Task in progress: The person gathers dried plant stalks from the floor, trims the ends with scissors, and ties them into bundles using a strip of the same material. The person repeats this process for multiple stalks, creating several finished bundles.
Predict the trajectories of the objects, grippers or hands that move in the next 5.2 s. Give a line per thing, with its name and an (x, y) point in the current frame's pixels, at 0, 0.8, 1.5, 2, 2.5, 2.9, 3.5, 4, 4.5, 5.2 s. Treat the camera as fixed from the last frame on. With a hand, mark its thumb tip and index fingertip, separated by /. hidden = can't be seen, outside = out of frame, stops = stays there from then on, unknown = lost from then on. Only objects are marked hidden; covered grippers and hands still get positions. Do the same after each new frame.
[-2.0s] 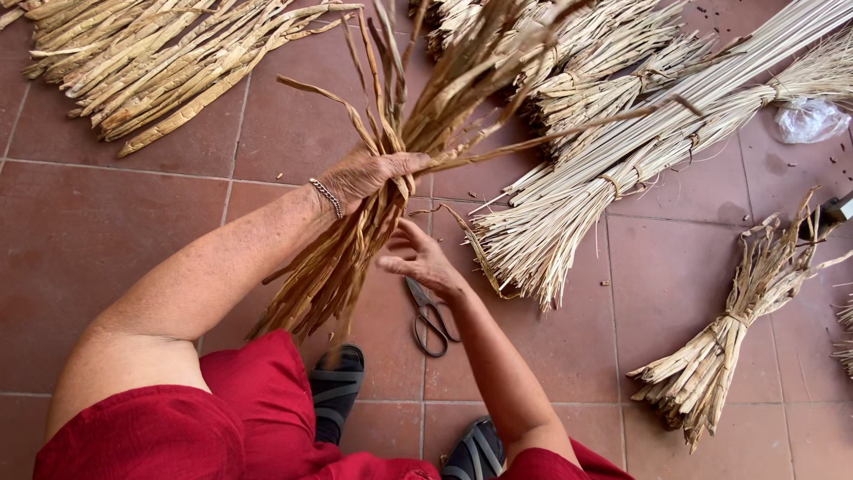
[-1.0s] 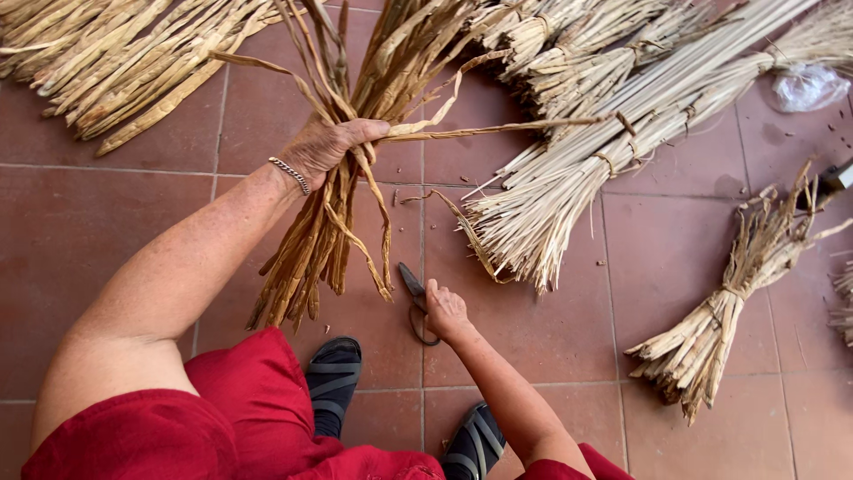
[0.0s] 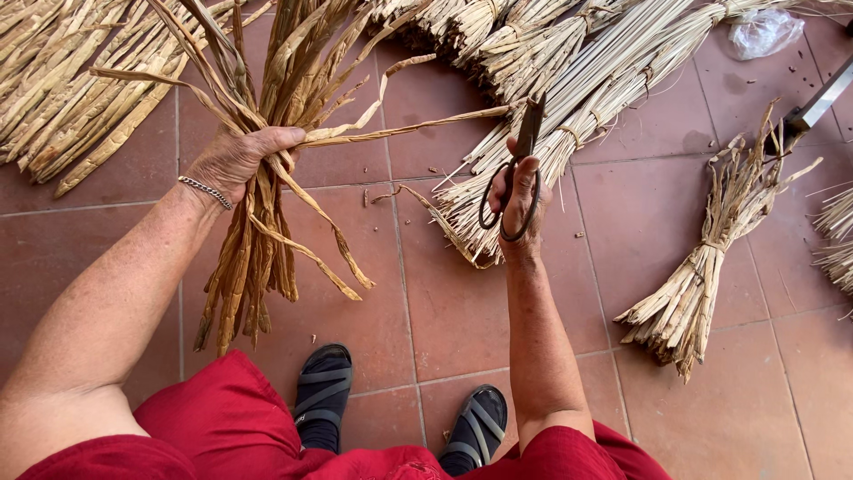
bundle of brown dried stalks: (269, 144) (303, 154) (302, 154) (289, 158) (288, 159) (275, 157) (296, 170) (299, 168) (300, 171) (291, 157)
black scissors: (520, 167) (399, 190) (413, 184) (478, 151) (478, 158) (536, 148) (531, 147) (562, 136) (564, 143) (486, 148)
left hand: (297, 134)/(297, 137) (335, 148)/(338, 145) (334, 150)/(334, 152) (327, 160)/(328, 151) (323, 164)/(326, 155) (312, 159)/(315, 149) (319, 193)/(325, 178) (320, 190)/(316, 182) (319, 193)/(316, 185) (336, 164)/(326, 154)
right hand: (535, 160)/(509, 141) (404, 175)/(379, 173) (428, 168)/(392, 171) (490, 143)/(463, 132) (485, 144)/(463, 169) (541, 135)/(515, 132) (557, 134)/(506, 123) (565, 131)/(554, 98) (561, 130)/(550, 117) (469, 138)/(487, 112)

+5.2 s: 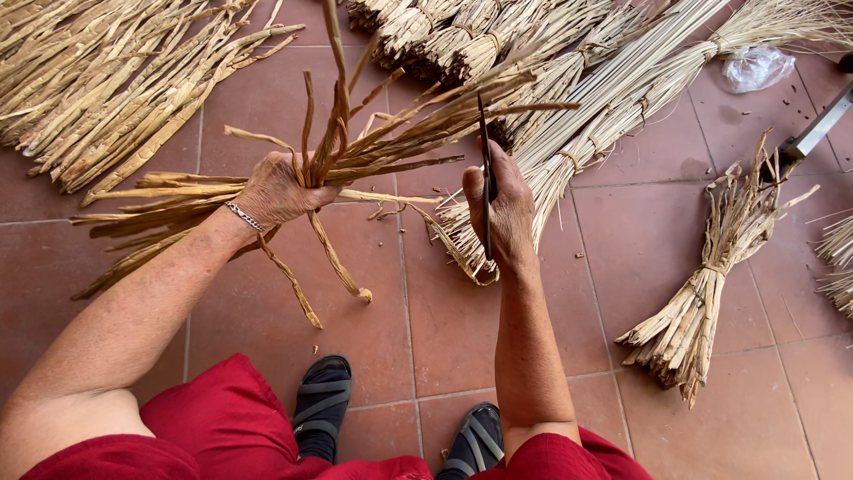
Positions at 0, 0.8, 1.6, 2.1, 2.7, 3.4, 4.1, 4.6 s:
black scissors: (485, 176) (460, 182) (443, 184) (448, 190) (458, 189) (427, 198) (447, 188) (437, 194)
right hand: (469, 167)/(487, 141) (446, 167)/(450, 159) (436, 173)/(426, 171) (437, 172)/(429, 182) (445, 166)/(444, 164) (403, 199)/(425, 165) (442, 176)/(425, 172) (414, 191)/(439, 164)

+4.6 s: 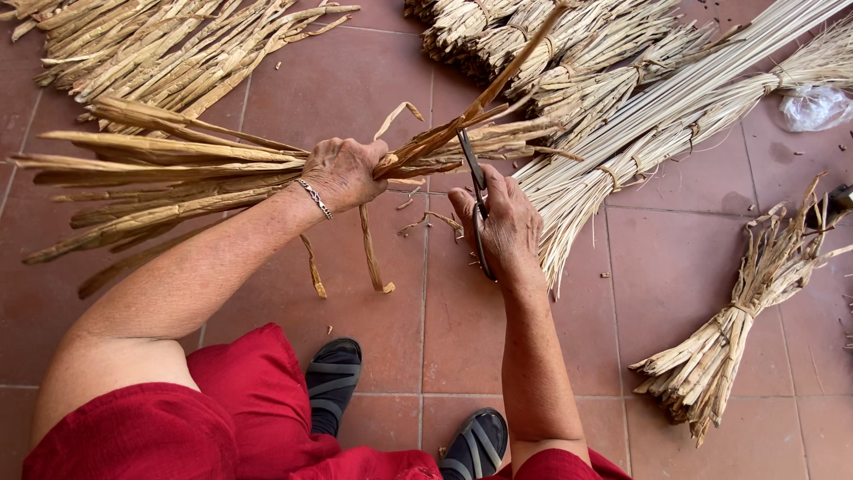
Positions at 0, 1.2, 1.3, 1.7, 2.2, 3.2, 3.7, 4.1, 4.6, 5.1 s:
bundle of brown dried stalks: (333, 167) (332, 172) (334, 172) (334, 172) (309, 126) (357, 165) (396, 149) (360, 139) (344, 142) (414, 199)
black scissors: (477, 197) (479, 198) (478, 197) (477, 206) (446, 241) (429, 313) stops
left hand: (388, 173)/(373, 166) (382, 189)/(376, 177) (381, 187)/(373, 176) (381, 183)/(370, 174) (351, 106)/(338, 117) (404, 122)/(398, 129) (433, 140)/(432, 123) (408, 189)/(417, 142) (373, 134)/(369, 133) (387, 170)/(383, 117)
right hand: (454, 191)/(483, 167) (449, 200)/(486, 161) (448, 199)/(487, 159) (457, 190)/(465, 180) (431, 232)/(443, 226) (392, 235)/(447, 151) (373, 188)/(402, 161) (353, 194)/(375, 166) (323, 216)/(372, 157) (393, 196)/(395, 191)

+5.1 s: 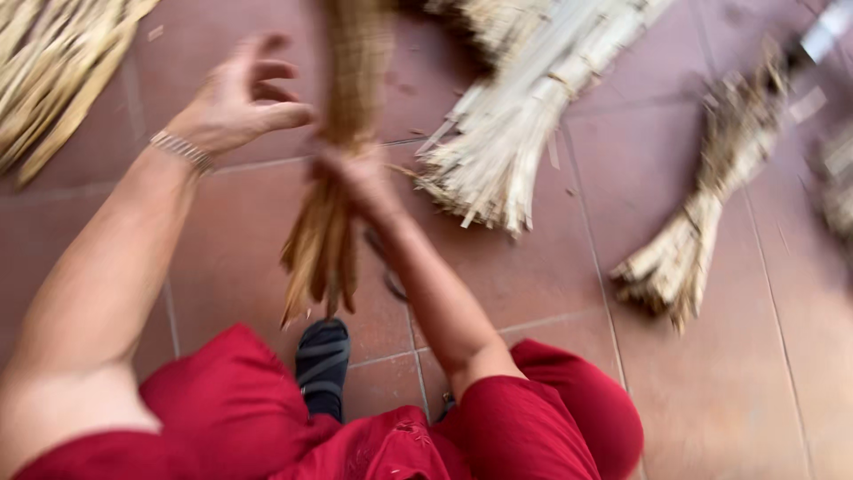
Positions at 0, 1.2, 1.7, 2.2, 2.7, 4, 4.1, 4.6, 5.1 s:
bundle of brown dried stalks: (344, 147) (452, 114) (443, 107) (450, 112) (440, 113) (394, 155) (417, 143) (433, 129) (449, 114)
handful of pale dried stalks: hidden (114, 70) (136, 90) (148, 86) (154, 89) hidden hidden hidden hidden
long dried stalk strip: hidden hidden hidden hidden hidden (171, 108) (171, 108) (198, 122) (217, 61)
left hand: (299, 118)/(281, 55) (96, 163)/(23, 109) (128, 165)/(82, 121) (143, 166)/(67, 121) (135, 169)/(98, 146) (339, 266)/(345, 215) (300, 209)/(299, 183) (208, 121)/(207, 108) outside/(224, 14)
right hand: (317, 148)/(321, 142) (418, 167)/(421, 156) (409, 157)/(411, 147) (411, 167)/(414, 154) (400, 165)/(405, 150) (370, 165)/(370, 162) (387, 165)/(384, 163) (407, 166)/(414, 130) (420, 142)/(430, 104)

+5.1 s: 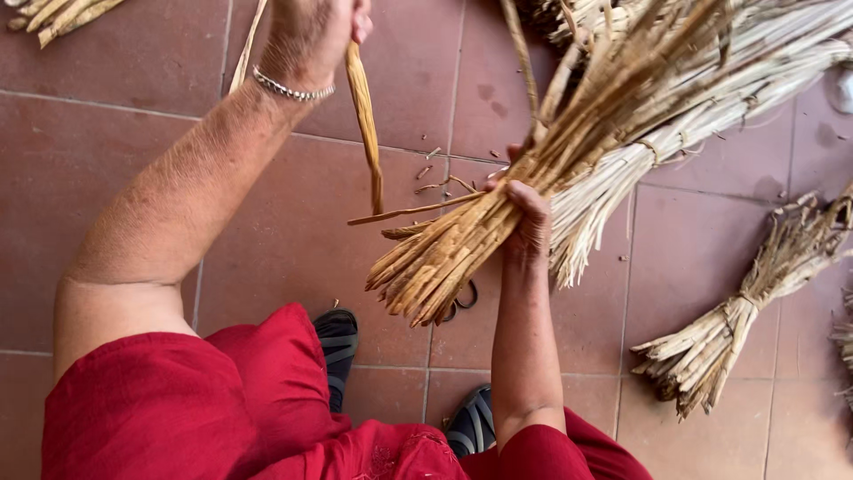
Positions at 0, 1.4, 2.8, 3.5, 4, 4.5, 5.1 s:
bundle of brown dried stalks: (546, 167) (449, 103) (389, 111) (383, 88) (391, 93) (372, 81) (444, 135)
long dried stalk strip: (355, 60) (557, 98) (478, 93) (524, 116) (480, 113) (638, 140) (544, 156)
left hand: outside/(362, 1) (479, 135)/(500, 84) (418, 133)/(407, 97) (406, 106)/(405, 95) (423, 104)/(417, 94) (400, 82)/(394, 82) (477, 156)/(483, 132)
right hand: (510, 187)/(527, 147) (414, 175)/(417, 131) (430, 105)/(407, 105) (520, 94)/(491, 89) (462, 104)/(447, 103) (640, 117)/(614, 102) (527, 126)/(516, 109)

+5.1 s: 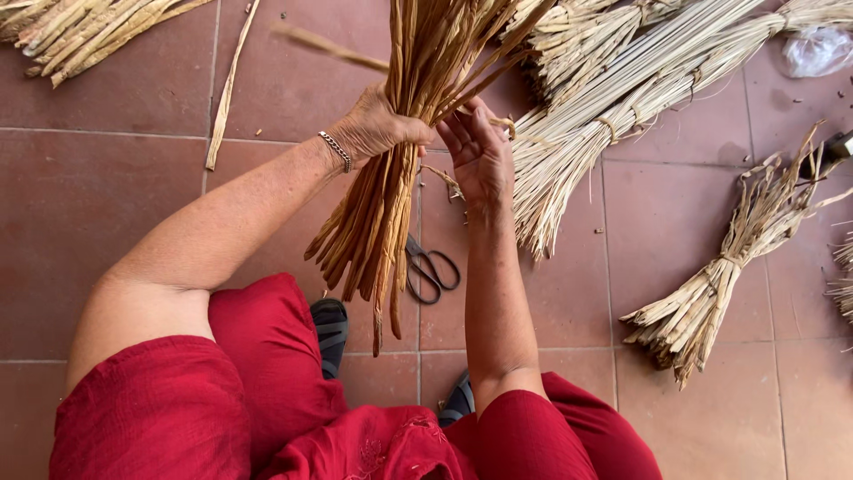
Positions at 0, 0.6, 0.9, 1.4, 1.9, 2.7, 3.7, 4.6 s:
bundle of brown dried stalks: (407, 120) (400, 96) (378, 124) (404, 155) (422, 107) (429, 81) (488, 95) (503, 95)
long dried stalk strip: (486, 120) (452, 119) (411, 148) (436, 121) (415, 102) (418, 84) (410, 48) (392, 15)
left hand: (437, 135)/(440, 115) (413, 118)/(411, 96) (399, 144)/(394, 131) (442, 152)/(429, 157) (420, 74)/(401, 51) (424, 47)/(416, 54) (464, 73)/(469, 82) (451, 56)/outside
right hand: (481, 109)/(470, 97) (456, 126)/(454, 110) (414, 136)/(411, 129) (445, 120)/(452, 119) (418, 160)/(416, 163) (431, 121)/(423, 122) (434, 116)/(472, 58) (466, 91)/(475, 82)

